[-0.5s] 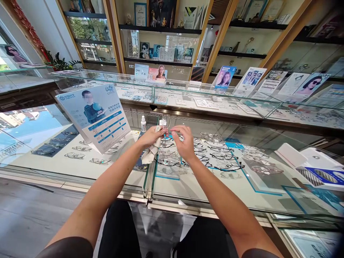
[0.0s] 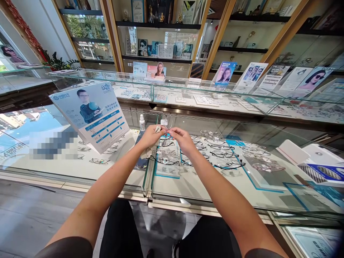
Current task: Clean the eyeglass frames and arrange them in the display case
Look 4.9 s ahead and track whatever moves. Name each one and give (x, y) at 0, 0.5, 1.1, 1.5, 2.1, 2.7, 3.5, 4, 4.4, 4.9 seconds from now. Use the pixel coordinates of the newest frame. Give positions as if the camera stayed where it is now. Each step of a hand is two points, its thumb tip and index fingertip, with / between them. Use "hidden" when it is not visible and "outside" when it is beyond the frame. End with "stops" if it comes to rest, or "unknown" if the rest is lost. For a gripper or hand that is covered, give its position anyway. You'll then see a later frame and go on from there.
beige cleaning cloth: (149, 149) (152, 148) (152, 147) (151, 150) (153, 146) (152, 148) (135, 150) (134, 140) stops
small white spray bottle: (142, 123) (142, 123) (142, 123) (142, 123) (142, 123) (142, 123) (142, 123) (142, 123) (142, 123) (151, 123)
thin round metal eyeglasses: (168, 128) (176, 132) (181, 130) (173, 130) (176, 128) (187, 121) (191, 119) (191, 118) (188, 118) (186, 116)
left hand: (170, 130)/(166, 133) (166, 128)/(161, 132) (154, 119)/(153, 123) (166, 127)/(167, 129) (164, 123)/(161, 127) (164, 125)/(160, 129) (145, 132)/(140, 134) (145, 123)/(138, 115) (146, 124)/(145, 121) (144, 108)/(149, 128)
right hand: (168, 132)/(168, 133) (176, 131)/(179, 134) (181, 128)/(184, 130) (175, 131)/(176, 133) (176, 128)/(178, 128) (186, 121)/(188, 122) (190, 120)/(192, 120) (190, 119)/(192, 121) (187, 123)/(190, 123) (182, 124)/(183, 126)

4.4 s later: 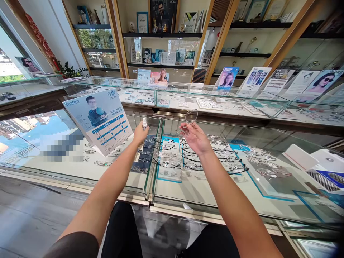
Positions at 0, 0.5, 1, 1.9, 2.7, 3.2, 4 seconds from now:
beige cleaning cloth: (137, 156) (137, 156) (137, 156) (137, 156) (137, 156) (137, 156) (135, 144)
small white spray bottle: (145, 126) (153, 126) (161, 132) (164, 137) (147, 124) (147, 126) (147, 127)
thin round metal eyeglasses: (188, 122) (187, 120) (167, 132) (174, 128) stops
left hand: (148, 127)/(147, 125) (147, 112)/(151, 132) (163, 125)/(161, 137) (170, 135)/(162, 143) (147, 128)/(147, 124) (148, 130)/(147, 127) (140, 127)/(138, 131)
right hand: (187, 126)/(190, 127) (182, 128)/(184, 130) (169, 136)/(168, 137) (175, 131)/(173, 132) stops

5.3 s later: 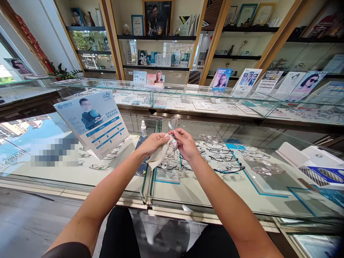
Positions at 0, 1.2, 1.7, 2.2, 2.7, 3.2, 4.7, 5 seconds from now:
beige cleaning cloth: (160, 153) (168, 149) (168, 150) (164, 149) (168, 147) (166, 151) (155, 144) (155, 145)
thin round metal eyeglasses: (173, 131) (175, 128) (174, 128) (174, 129) (173, 129) (170, 134) (163, 136) (164, 135)
left hand: (172, 137)/(172, 142) (178, 142)/(177, 143) (178, 142)/(176, 143) (176, 137)/(174, 141) (177, 141)/(177, 140) (173, 134)/(173, 143) (157, 120)/(161, 127) (160, 122)/(157, 128)
right hand: (173, 132)/(173, 134) (174, 131)/(174, 134) (174, 132)/(174, 134) (172, 133)/(173, 136) (175, 132)/(175, 134) (173, 133)/(172, 135) (168, 139)/(168, 142) (167, 139)/(168, 142)

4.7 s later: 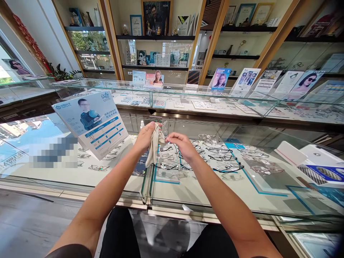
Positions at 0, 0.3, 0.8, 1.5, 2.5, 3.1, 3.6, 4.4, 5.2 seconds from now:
left hand: (156, 120)/(161, 127) (159, 122)/(157, 128) (165, 127)/(162, 134) (167, 132)/(164, 131) (168, 135)/(164, 130) (169, 134)/(166, 132) (169, 134)/(166, 130) (167, 132)/(166, 129) (166, 131)/(164, 130)

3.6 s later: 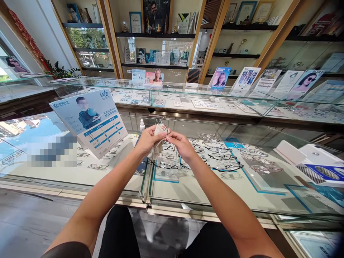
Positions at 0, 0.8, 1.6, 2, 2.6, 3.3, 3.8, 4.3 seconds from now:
beige cleaning cloth: (159, 140) (158, 140) (158, 141) (154, 139) (137, 150) hidden hidden hidden
thin round metal eyeglasses: (164, 132) (164, 131) (164, 133) (160, 132) (169, 135) (167, 134) (169, 130) (186, 88)
left hand: (168, 133)/(166, 129) (167, 131)/(166, 128) (165, 130)/(163, 129) (154, 119)/(154, 128) (145, 141)/(140, 141) (167, 138)/(165, 123) (164, 133)/(158, 121) (173, 91)/(153, 71)
right hand: (165, 137)/(166, 141) (166, 137)/(167, 141) (162, 139)/(164, 142) (165, 138)/(165, 141) (173, 132)/(173, 136) (171, 137)/(172, 139) (174, 132)/(175, 127) (194, 101)/(208, 70)

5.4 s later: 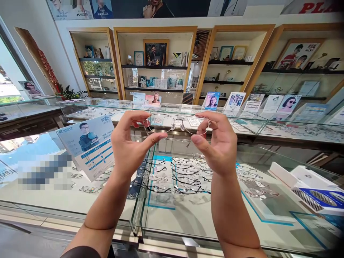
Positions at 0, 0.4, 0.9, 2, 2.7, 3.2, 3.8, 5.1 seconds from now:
left hand: (167, 133)/(151, 117) (171, 135)/(152, 117) (172, 135)/(155, 117) (165, 129)/(156, 116) (165, 130)/(158, 117) (166, 129)/(158, 117) (169, 131)/(155, 117) (166, 127)/(154, 113)
right hand: (190, 136)/(195, 118) (192, 135)/(194, 117) (194, 136)/(198, 119) (191, 136)/(199, 120) (191, 137)/(199, 123) (191, 137)/(198, 124) (190, 134)/(194, 120) (194, 134)/(201, 114)

